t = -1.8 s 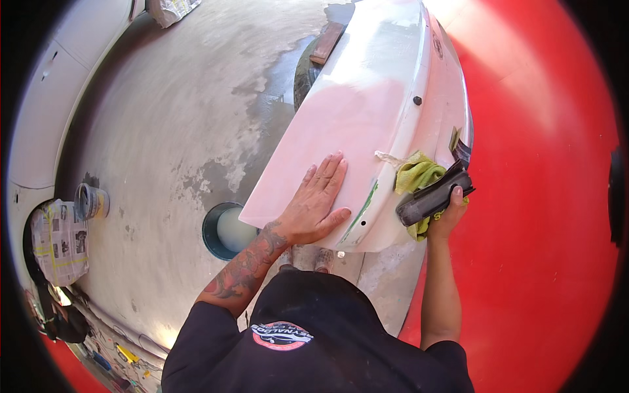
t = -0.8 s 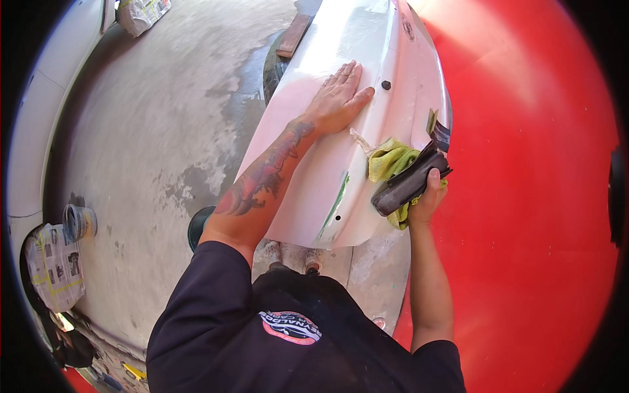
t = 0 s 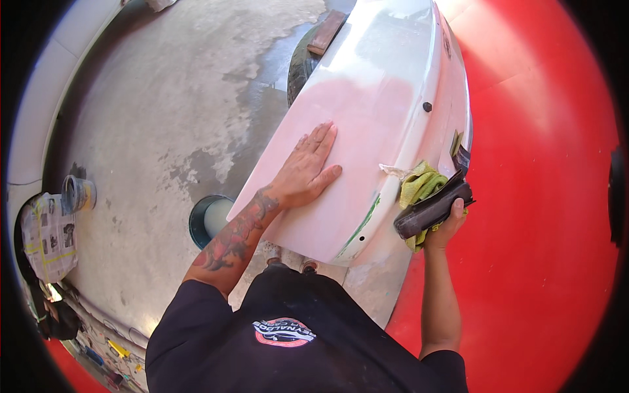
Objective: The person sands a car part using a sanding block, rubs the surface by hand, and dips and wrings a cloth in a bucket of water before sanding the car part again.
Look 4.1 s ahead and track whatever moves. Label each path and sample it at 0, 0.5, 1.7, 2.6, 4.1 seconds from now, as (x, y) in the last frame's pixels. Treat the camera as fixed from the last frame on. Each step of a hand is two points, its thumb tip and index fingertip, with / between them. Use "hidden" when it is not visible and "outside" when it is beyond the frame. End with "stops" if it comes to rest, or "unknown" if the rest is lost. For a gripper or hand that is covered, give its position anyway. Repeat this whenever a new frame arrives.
black sanding block wrapped in sandpaper: (432, 208) (433, 212) (439, 198) (428, 203) (433, 201)
yellow-green cloth: (421, 189) (421, 193) (430, 177) (413, 183) (422, 179)
left hand: (337, 167)/(331, 127) (350, 73)/(334, 60) (283, 237)/(268, 197) unknown
right hand: (457, 198)/(447, 188) (459, 203)/(447, 191) (466, 189)/(451, 177) (457, 194)/(444, 183) (460, 192)/(446, 180)

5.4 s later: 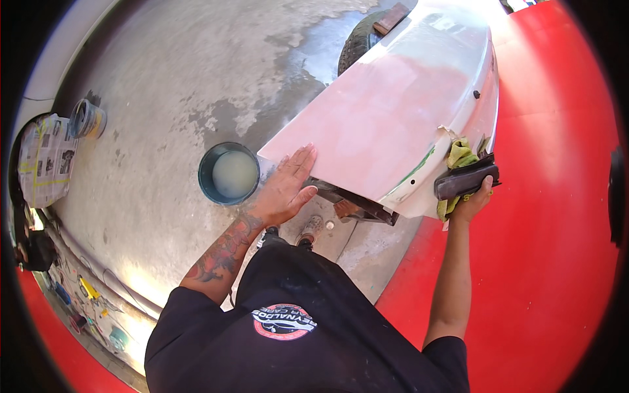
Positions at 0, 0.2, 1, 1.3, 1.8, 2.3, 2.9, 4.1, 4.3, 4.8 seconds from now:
black sanding block wrapped in sandpaper: (465, 179) (464, 180) (464, 178) (439, 228) (425, 271) (438, 236) (437, 237) (414, 226) (389, 231) (225, 205)
yellow-green cloth: (460, 158) (458, 159) (446, 156) (441, 198) (425, 263) (404, 272) (411, 275) (398, 269) (390, 271) (268, 253)
left hand: (316, 189)/(313, 151) (312, 149)/(306, 121) (253, 187)/(250, 176) (352, 246)/(363, 235) (416, 273)/(423, 258) (438, 239)/(438, 237) (445, 229)/(449, 227) (423, 237)/(422, 225) (388, 247)/(392, 223) (219, 201)/(220, 170)
right hand: (490, 177)/(476, 165) (490, 178)/(474, 166) (487, 178)/(473, 168) (466, 228)/(458, 213) (437, 270)/(436, 261) (407, 259)/(416, 246) (420, 262)/(421, 248) (395, 259)/(397, 238) (377, 267)/(395, 230) (257, 242)/(249, 215)

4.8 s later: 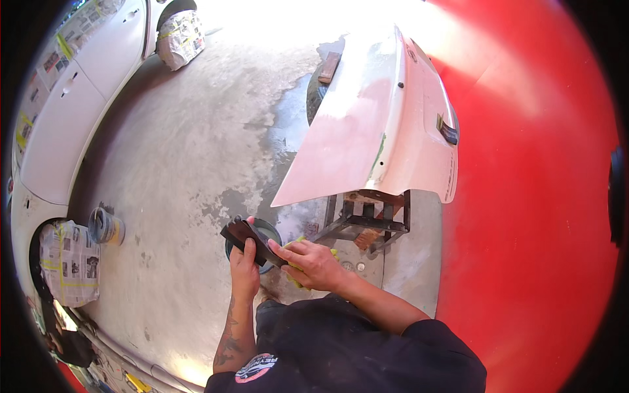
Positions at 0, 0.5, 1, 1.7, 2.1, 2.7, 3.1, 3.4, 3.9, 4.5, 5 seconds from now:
black sanding block wrapped in sandpaper: (252, 242) (217, 260) (260, 258) (264, 262) (235, 261) (261, 225) (313, 188) (323, 172) (330, 158) (320, 112) (319, 132)
yellow-green cloth: (298, 271) (247, 254) (265, 246) (273, 246) (257, 211) (371, 123) (369, 91) (387, 92) (385, 92) (384, 89) (391, 90)
left hand: (246, 238)/(241, 220) (213, 253)/(208, 247) (260, 251)/(251, 249) (260, 251)/(261, 255) (227, 250)/(234, 254) (255, 212)/(260, 210) (313, 202)/(308, 183) (324, 181)/(322, 163) (325, 170)/(327, 147) (321, 127)/(323, 110) (312, 147)/(319, 129)
right hand: (286, 267)/(272, 241) (244, 276)/(224, 260) (264, 247)/(266, 234) (272, 244)/(274, 243) (273, 203)/(264, 200) (367, 149)/(377, 117) (367, 108)/(371, 92) (384, 100)/(396, 91) (384, 100)/(395, 86) (386, 97)/(397, 84) (395, 96)/(404, 85)

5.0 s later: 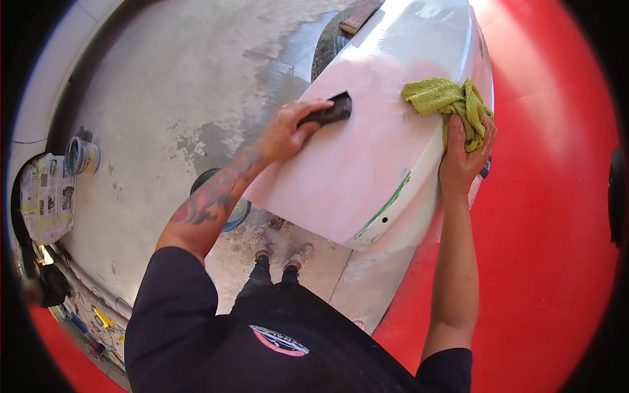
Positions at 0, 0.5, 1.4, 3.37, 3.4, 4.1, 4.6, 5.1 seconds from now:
black sanding block wrapped in sandpaper: (326, 112) (299, 152) (280, 181) (365, 219) (348, 212) (344, 243) (332, 222) (437, 71)
yellow-green cloth: (451, 102) (454, 107) (459, 108) (459, 106) (459, 107) (461, 106) (447, 89) (452, 171)
left hand: (311, 129)/(327, 108) (288, 164)/(302, 141) (272, 191)/(282, 168) (333, 229)/(356, 208) (315, 225)/(336, 204) (321, 238)/(352, 221) (319, 230)/(340, 210) (427, 89)/(437, 70)
right hand: (452, 116)/(471, 106) (461, 121)/(478, 111) (465, 123)/(480, 114) (467, 118)/(482, 109) (467, 119)/(482, 110) (470, 118)/(479, 115) (435, 97)/(458, 85) (440, 177)/(455, 178)

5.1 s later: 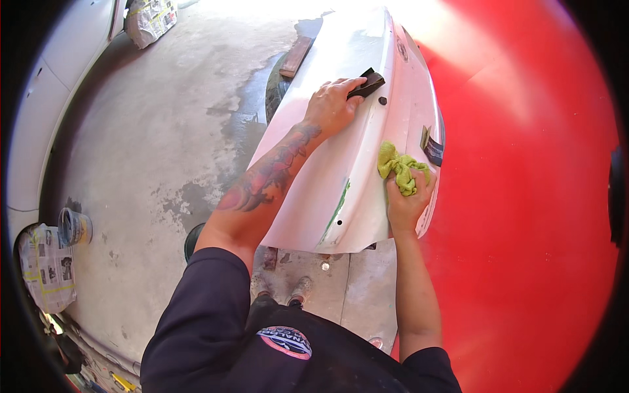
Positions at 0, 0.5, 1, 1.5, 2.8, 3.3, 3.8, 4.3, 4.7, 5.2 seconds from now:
black sanding block wrapped in sandpaper: (362, 86) (361, 94) (363, 110) (364, 93) (317, 167) (302, 140) (286, 124) (276, 120) (254, 157) (243, 187)
yellow-green cloth: (401, 168) (406, 167) (408, 166) (409, 167) (418, 170) (420, 173) (417, 172) stops
left hand: (358, 105)/(362, 85) (360, 113)/(363, 91) (358, 131)/(361, 107) (363, 111)/(360, 93) (304, 183)/(312, 157) (295, 157)/(295, 136) (282, 137)/(281, 121) (274, 132)/(273, 119) (255, 164)/(255, 148) (246, 191)/(245, 173)
right hand: (393, 177)/(406, 173) (395, 176)/(409, 169) (398, 174)/(411, 167) (400, 173)/(413, 168) (406, 177)/(418, 171) (409, 182)/(418, 175) (407, 181)/(415, 175) (404, 181)/(414, 172) (400, 181)/(412, 173) (405, 181)/(415, 173)

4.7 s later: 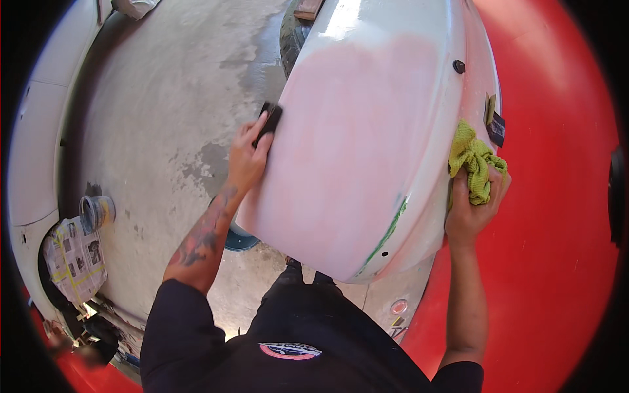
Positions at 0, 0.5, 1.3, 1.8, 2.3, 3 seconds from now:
black sanding block wrapped in sandpaper: (266, 124) (255, 163) (294, 55) (257, 161) (296, 219) (257, 143)
yellow-green cloth: (474, 161) (476, 161) (474, 153) (478, 151) (478, 151) (473, 142)
left hand: (268, 133)/(266, 112) (260, 168)/(256, 145) (294, 66)/(288, 51) (260, 171)/(257, 148) (285, 227)/(289, 203) (263, 167)/(260, 143)
right hand: (457, 170)/(474, 161) (464, 170)/(477, 161) (459, 162)/(474, 153) (462, 159)/(479, 152) (462, 158)/(479, 152) (459, 151)/(476, 144)

